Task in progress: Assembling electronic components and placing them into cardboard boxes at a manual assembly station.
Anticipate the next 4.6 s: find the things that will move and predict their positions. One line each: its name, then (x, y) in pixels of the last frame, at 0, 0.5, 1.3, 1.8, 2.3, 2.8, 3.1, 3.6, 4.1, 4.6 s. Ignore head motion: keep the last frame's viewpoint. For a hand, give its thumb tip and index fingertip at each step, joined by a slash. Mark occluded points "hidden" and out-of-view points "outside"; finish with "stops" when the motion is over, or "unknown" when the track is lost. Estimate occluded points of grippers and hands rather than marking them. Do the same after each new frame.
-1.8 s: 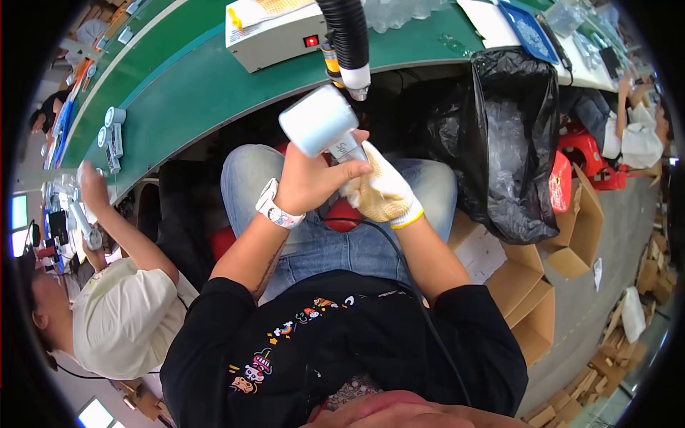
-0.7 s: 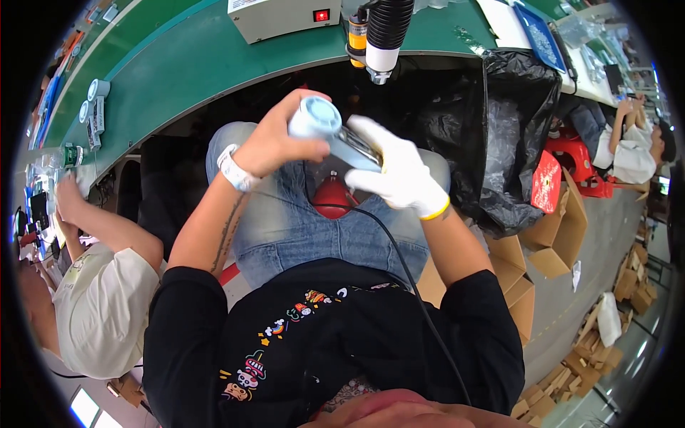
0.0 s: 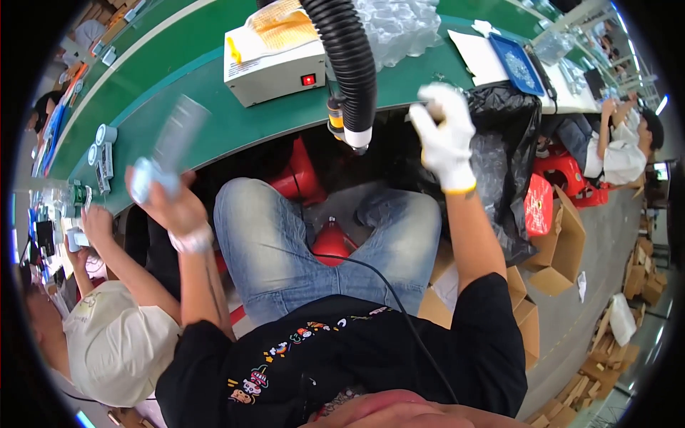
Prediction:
light blue handheld fan: (163, 160) (194, 37) (210, 27) stops
light blue handheld fan: hidden hidden hidden (104, 158) (99, 162) (190, 170) (325, 147) (327, 186) (343, 170) (326, 198)
clear plastic handle cover: hidden hidden (349, 186) (344, 162) (347, 159) (340, 165) (368, 207) (349, 202) (365, 191) (354, 202)
left hand: (154, 181)/(137, 162) (195, 48)/(178, 32) (344, 165)/(342, 142) (330, 152)/(321, 130) (144, 125)/(119, 135) (210, 172)/(228, 149) (340, 150)/(348, 143) (331, 183)/(310, 149) (311, 153)/(320, 129) (317, 201)/(320, 177)
right hand: (411, 112)/(421, 91) (399, 72)/(405, 63) (346, 204)/(351, 177) (460, 176)/(477, 159) (331, 187)/(333, 147) (343, 187)/(341, 161) (361, 222)/(364, 195) (338, 206)/(349, 172) (371, 199)/(368, 165) (358, 223)/(356, 178)

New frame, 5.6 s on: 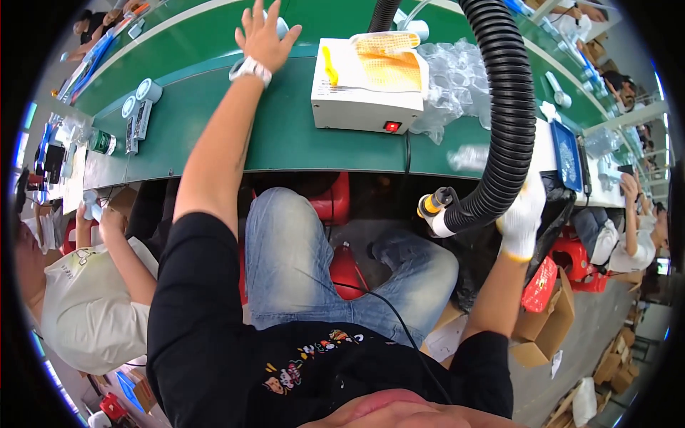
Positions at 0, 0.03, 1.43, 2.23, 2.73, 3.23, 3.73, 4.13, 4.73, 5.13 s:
light blue handheld fan: (277, 28) (301, 25) stops
light blue handheld fan: (147, 100) (147, 100) (147, 100) (153, 85) (375, 210) (409, 217) (394, 229) (390, 242) (375, 296) (207, 106)
clear plastic handle cover: (469, 158) (465, 173) (387, 229) (404, 227) (420, 251) (404, 255) (402, 248) (407, 251) (389, 290) (214, 84)
left hand: (283, 31)/(280, 17) (280, 33)/(274, 19) (383, 266)/(382, 259) (155, 94)/(141, 90) (365, 195)/(385, 197) (414, 238)/(414, 211) (390, 220)/(378, 176) (374, 219)/(382, 203) (372, 302)/(378, 289) (177, 121)/(172, 101)
right hand: (497, 166)/(501, 161) (495, 183)/(499, 177) (417, 222)/(410, 199) (398, 233)/(397, 199) (414, 267)/(415, 234) (387, 271)/(408, 243) (406, 252)/(412, 217) (403, 259)/(419, 230) (386, 299)/(386, 278) (550, 159)/(557, 148)

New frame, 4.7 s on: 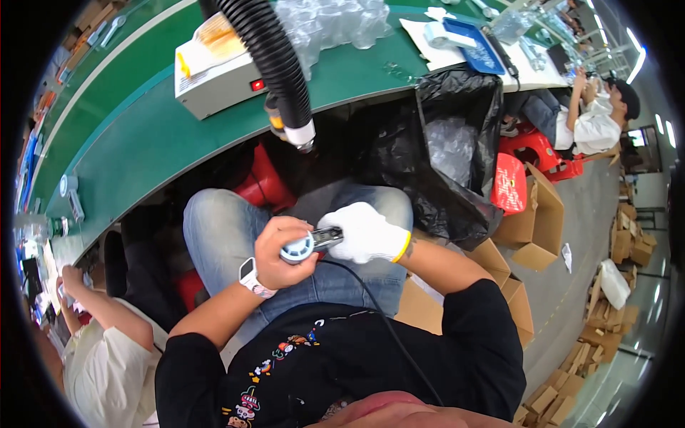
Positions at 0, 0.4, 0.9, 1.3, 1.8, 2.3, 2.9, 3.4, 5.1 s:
light blue handheld fan: (306, 246) (107, 149) (125, 100) (147, 60) hidden hidden hidden hidden hidden
light blue handheld fan: (445, 35) (441, 32) (452, 38) (297, 143) (275, 166) (283, 172) (287, 170) (312, 201) (300, 193)
clear plastic handle cover: (326, 238) (114, 130) hidden hidden hidden hidden hidden hidden hidden
left hand: (312, 255)/(306, 239) (96, 173)/(88, 160) (149, 61)/(142, 49) (239, 170)/(238, 149) (249, 146)/(278, 130) (253, 168)/(270, 146) (262, 177)/(260, 135) (301, 180)/(318, 162) (318, 215)/(319, 163)
right hand: (331, 249)/(324, 228) (448, 50)/(452, 37) (444, 52)/(444, 43) (314, 154)/(290, 148) (297, 214)/(282, 172) (317, 197)/(319, 146) (328, 184)/(332, 142) (377, 41)/(390, 24) (466, 131)/(484, 117)

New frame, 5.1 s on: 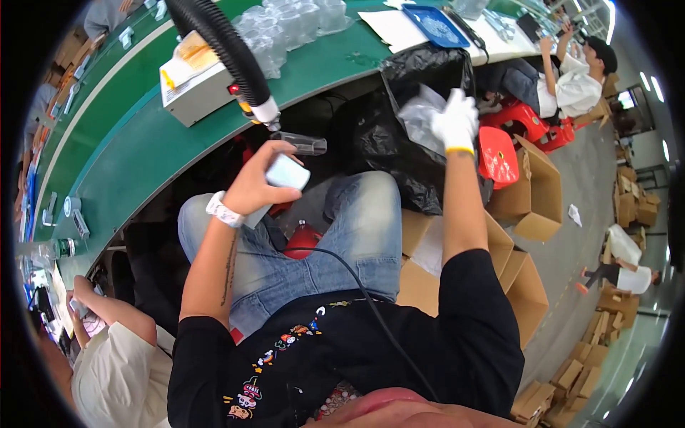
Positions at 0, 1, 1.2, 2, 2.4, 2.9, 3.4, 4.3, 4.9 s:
light blue handheld fan: (278, 180) (261, 140) (272, 142) (259, 180) (305, 249) (116, 162) (145, 69) stops
clear plastic handle cover: (301, 143) (303, 190) (303, 190) (288, 180) (321, 238) (119, 136) hidden hidden hidden
clear plastic handle cover: hidden hidden hidden hidden hidden hidden hidden (284, 157) (250, 162)
small clear plastic bag: hidden hidden hidden hidden hidden hidden hidden (288, 180) (252, 167)
left hand: (297, 197)/(293, 151) (242, 117)/(249, 108) (268, 119)/(260, 109) (249, 171)/(245, 153) (307, 260)/(300, 235) (105, 183)/(114, 163) (143, 79)/(124, 72) (264, 141)/(276, 134) (237, 161)/(248, 154)
right hand: (431, 103)/(447, 87) (309, 205)/(290, 190) (313, 199)/(292, 190) (294, 200)/(278, 164) (327, 247)/(315, 234) (297, 79)/(295, 61) (308, 54)/(305, 42) (293, 182)/(287, 163) (259, 174)/(257, 151)

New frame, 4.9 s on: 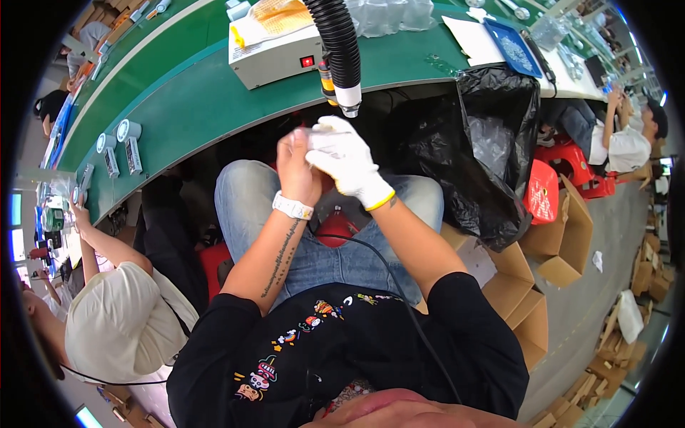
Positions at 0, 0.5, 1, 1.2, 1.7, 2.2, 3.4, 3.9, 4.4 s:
light blue handheld fan: (130, 139) (130, 139) (130, 139) (130, 139) (121, 146) (240, 147) (325, 133) (319, 173) (283, 207)
clear plastic handle cover: (310, 139) (347, 142) (358, 143) (343, 143) (340, 151) (360, 130) (347, 161) (348, 190) (322, 212)
small clear plastic bag: (311, 144) (345, 151) (515, 132) hidden hidden hidden hidden hidden hidden
left hand: (297, 135)/(310, 130) (359, 154)/(349, 125) (355, 127)/(357, 118) (338, 131)/(325, 114) (153, 127)/(129, 130) (236, 163)/(244, 143) (333, 134)/(311, 104) (323, 192)/(320, 153) (284, 224)/(261, 186)
right hand: (319, 153)/(321, 130) (366, 128)/(345, 124) (495, 126)/(511, 122) (398, 165)/(423, 128) (351, 184)/(329, 160) (368, 122)/(353, 116) (363, 154)/(345, 137) (351, 206)/(350, 161) (354, 197)/(346, 192)

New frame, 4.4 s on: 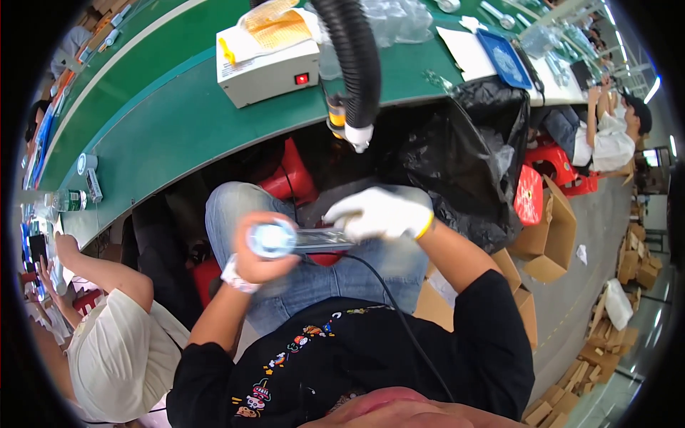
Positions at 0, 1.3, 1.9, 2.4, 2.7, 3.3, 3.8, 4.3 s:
light blue handheld fan: (285, 239) (185, 45) (185, 45) hidden hidden hidden hidden hidden
light blue handheld fan: (89, 171) (89, 171) (89, 171) (94, 152) (262, 141) (362, 169) (327, 170) (324, 187)
clear plastic handle cover: hidden (348, 185) (338, 173) (351, 168) (348, 164) (367, 199) (345, 192) (350, 197)
left hand: (284, 252)/(259, 214) (349, 162)/(348, 139) (328, 168)/(315, 149) (100, 157)/(90, 164) (257, 145)/(268, 127) (358, 194)/(351, 157) (329, 164)/(308, 129) (321, 194)/(321, 162)
right hand: (354, 222)/(346, 216) (342, 203)/(344, 174) (342, 190)/(352, 143) (339, 183)/(341, 151) (344, 184)/(351, 150) (353, 206)/(354, 177) (366, 181)/(328, 177) (352, 222)/(350, 190)

